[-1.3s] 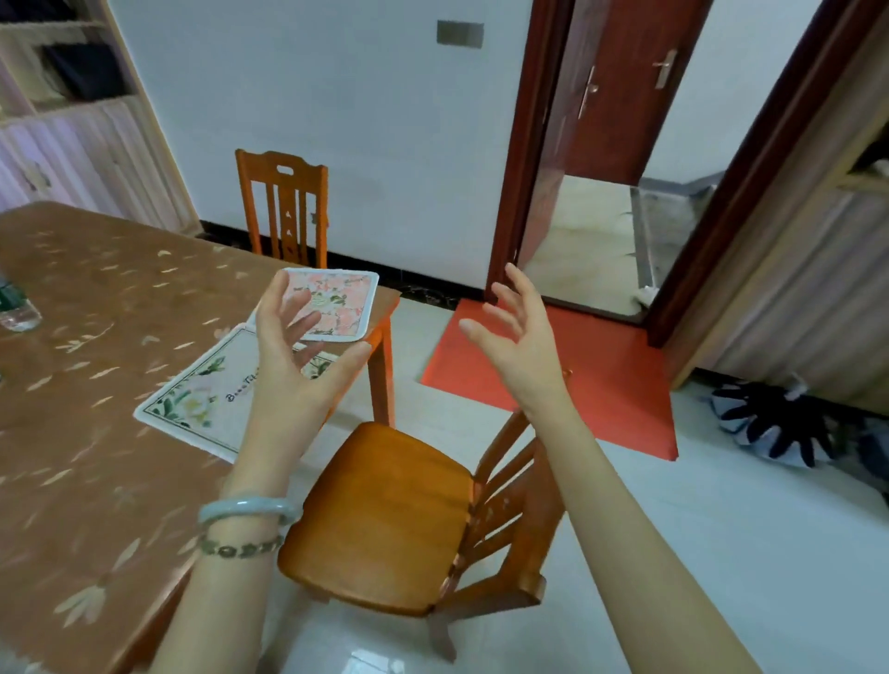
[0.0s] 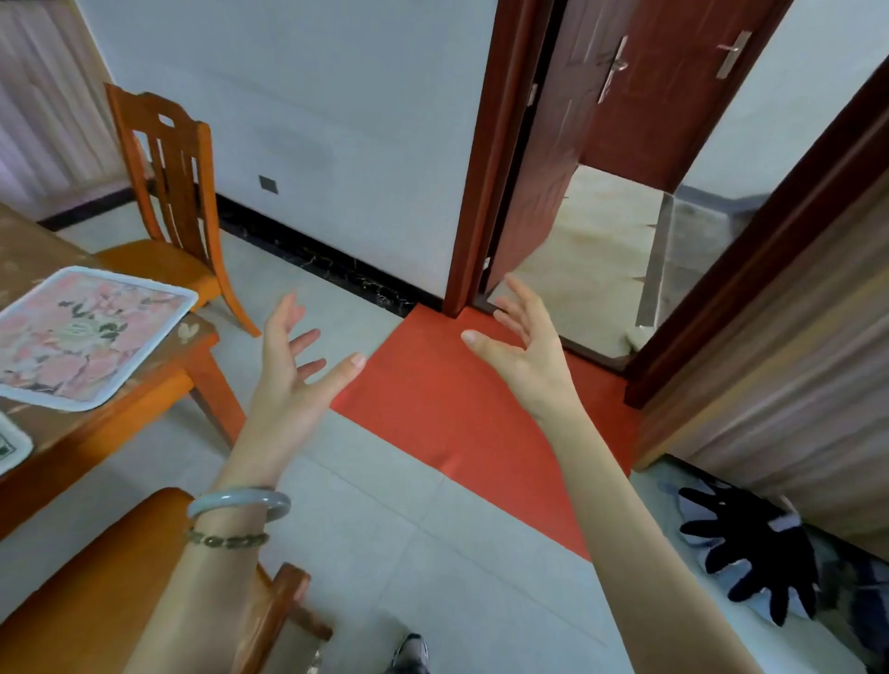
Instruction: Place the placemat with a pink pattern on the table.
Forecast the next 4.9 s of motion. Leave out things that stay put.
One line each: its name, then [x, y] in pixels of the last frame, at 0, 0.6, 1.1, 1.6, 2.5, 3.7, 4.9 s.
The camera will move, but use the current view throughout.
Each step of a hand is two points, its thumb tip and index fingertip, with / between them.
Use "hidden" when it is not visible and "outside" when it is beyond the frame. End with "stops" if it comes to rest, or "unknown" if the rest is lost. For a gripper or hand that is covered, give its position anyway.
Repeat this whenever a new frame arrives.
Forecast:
pink floral placemat: [83, 333] [83, 333] [83, 333] [83, 333] [83, 333] [3, 274] outside
left hand: [360, 352]/[297, 285] [298, 219]/[225, 195] [226, 193]/[149, 182] [90, 196]/[7, 210] [38, 323]/outside outside outside
right hand: [464, 334]/[505, 275] [352, 190]/[358, 154] [240, 152]/[228, 123] [94, 134]/[71, 108] [19, 246]/outside outside outside

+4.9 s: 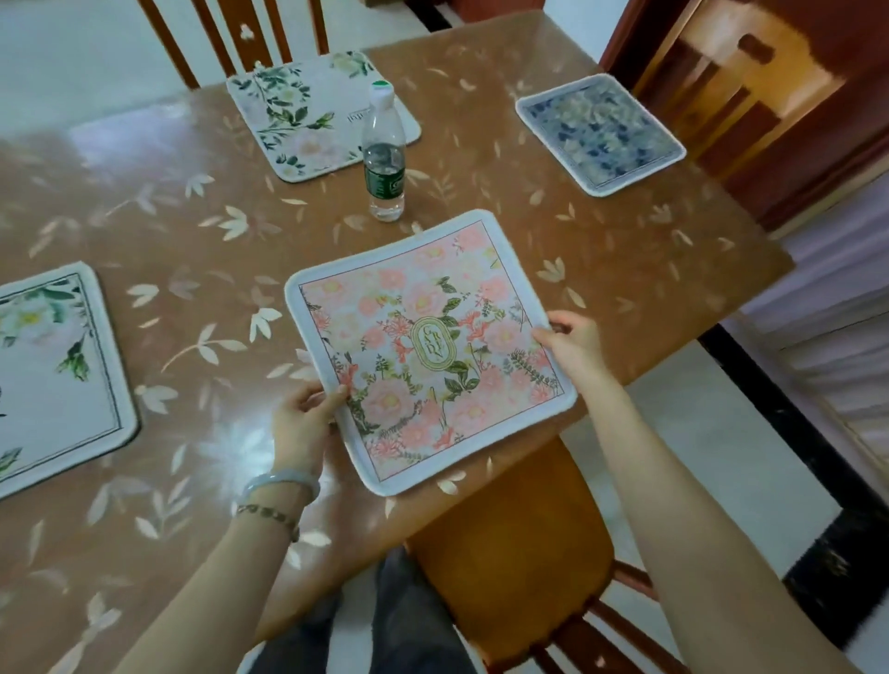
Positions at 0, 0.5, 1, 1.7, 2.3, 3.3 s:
pink floral placemat: [433, 346] [473, 368] [469, 370] [469, 376] [468, 373] [471, 364]
left hand: [346, 391]/[346, 389] [414, 411]/[408, 415] [403, 410]/[382, 407] [430, 330]/[400, 301] [412, 364]/[378, 331] [473, 456]/[455, 426]
right hand: [533, 334]/[529, 320] [552, 343]/[548, 336] [554, 353]/[554, 342] [422, 323]/[410, 298] [484, 311]/[486, 280] [477, 451]/[483, 409]

